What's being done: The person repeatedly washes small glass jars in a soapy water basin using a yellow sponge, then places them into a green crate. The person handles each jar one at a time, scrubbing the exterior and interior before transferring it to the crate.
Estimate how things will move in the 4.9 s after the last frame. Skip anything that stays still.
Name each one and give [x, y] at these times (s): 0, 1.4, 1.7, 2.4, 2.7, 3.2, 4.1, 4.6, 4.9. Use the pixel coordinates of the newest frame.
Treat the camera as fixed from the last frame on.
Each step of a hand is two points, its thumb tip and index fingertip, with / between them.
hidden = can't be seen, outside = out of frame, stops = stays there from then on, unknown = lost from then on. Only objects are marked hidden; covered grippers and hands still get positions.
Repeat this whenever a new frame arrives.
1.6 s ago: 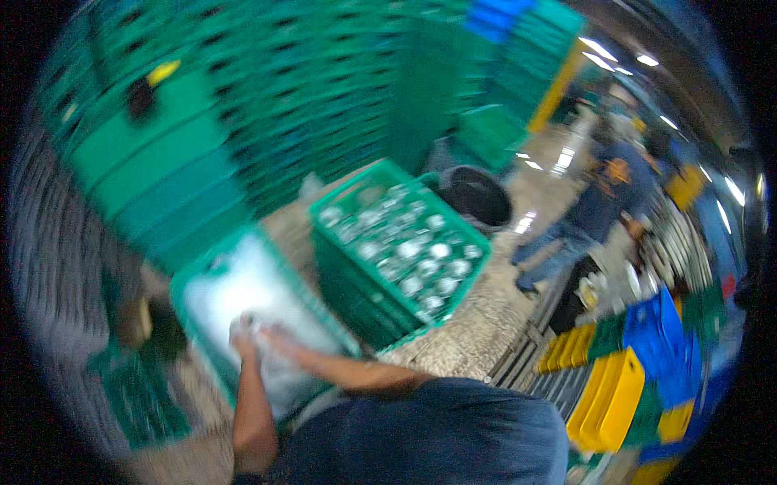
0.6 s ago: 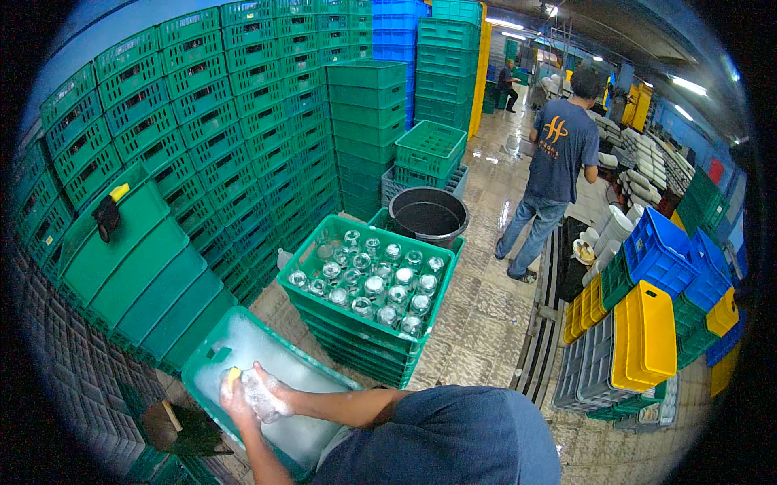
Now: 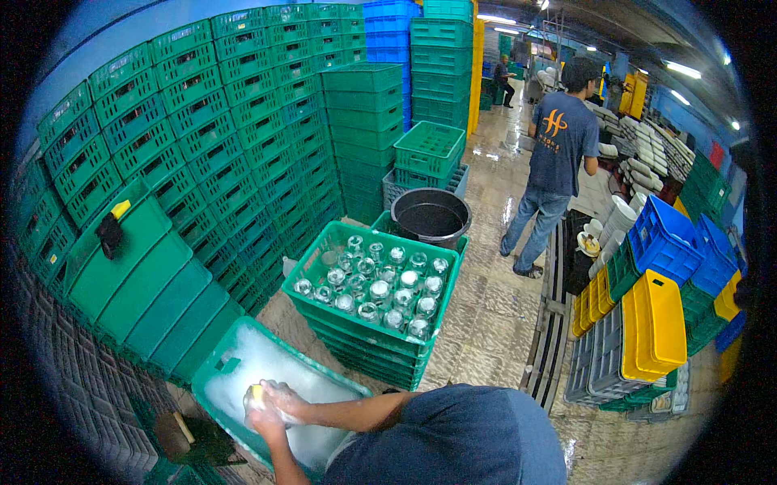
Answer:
clear glass jar: [279, 405] [290, 395] [268, 402] [291, 416] [287, 412] [277, 404] [301, 388] [272, 413] [279, 414]
yellow sponge: [256, 394] [277, 383] [274, 391] [260, 401] [271, 416] [270, 396] hidden hidden hidden
left hand: [258, 393]/[253, 387] [282, 394]/[266, 388] [263, 398]/[252, 390] [262, 402]/[267, 400] [280, 416]/[283, 412] [264, 400]/[258, 396] [338, 432]/[334, 428] [272, 410]/[268, 409] [274, 411]/[275, 416]
right hand: [260, 386]/[256, 388] [284, 368]/[271, 383] [269, 373]/[254, 390] [264, 387]/[279, 394] [265, 389]/[283, 390] [261, 386]/[260, 392] [296, 403]/[298, 374] [276, 423]/[274, 406] [287, 429]/[275, 413]

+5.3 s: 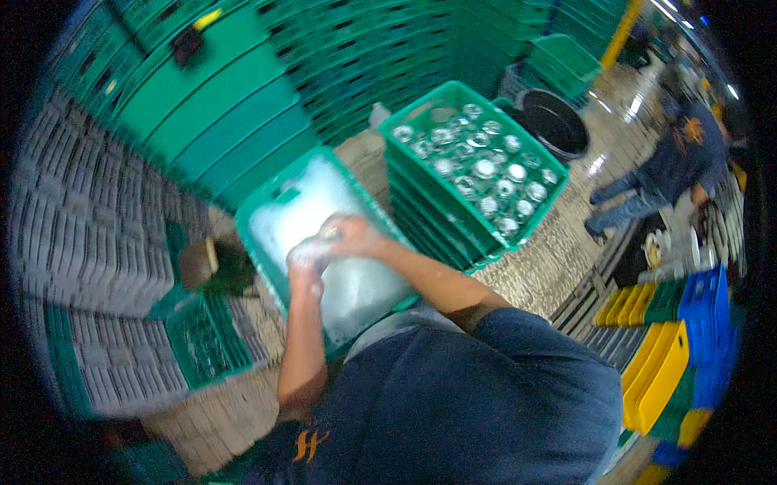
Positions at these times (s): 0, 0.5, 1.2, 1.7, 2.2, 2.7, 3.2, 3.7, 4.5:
clear glass jar: [323, 242] [346, 242] [335, 229] [328, 244] [331, 251] [328, 251] [323, 261] [330, 270] [312, 290]
yellow sponge: hidden [343, 215] [330, 209] [331, 223] [327, 230] [325, 234] [322, 238] [312, 264] [292, 262]
left hand: [319, 240]/[323, 235] [366, 262]/[351, 225] [360, 255]/[343, 224] [358, 263]/[336, 230] [349, 272]/[337, 240] [350, 275]/[342, 261] [347, 274]/[335, 255] [318, 262]/[314, 261] [284, 246]/[291, 248]
right hand: [327, 245]/[327, 230] [338, 204]/[336, 203] [327, 199]/[321, 203] [318, 210]/[314, 213] [314, 220]/[309, 222] [314, 219]/[311, 220] [308, 225]/[308, 228] [321, 257]/[322, 258] [304, 291]/[305, 291]

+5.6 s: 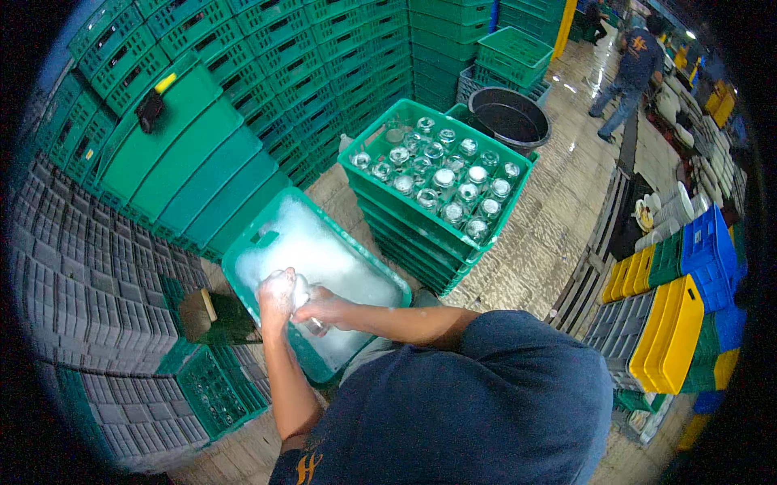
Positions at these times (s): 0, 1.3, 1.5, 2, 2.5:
clear glass jar: [307, 309] [329, 282] [338, 262] [303, 275] [310, 297]
yellow sponge: hidden hidden [312, 288] [281, 299] [286, 293]
left hand: [285, 273]/[290, 279] [344, 309]/[342, 308] [322, 293]/[318, 288] [282, 301]/[275, 294] [291, 295]/[292, 288]
right hand: [289, 314]/[288, 317] [324, 288]/[319, 272] [329, 244]/[330, 248] [294, 254]/[291, 264] [292, 281]/[297, 276]

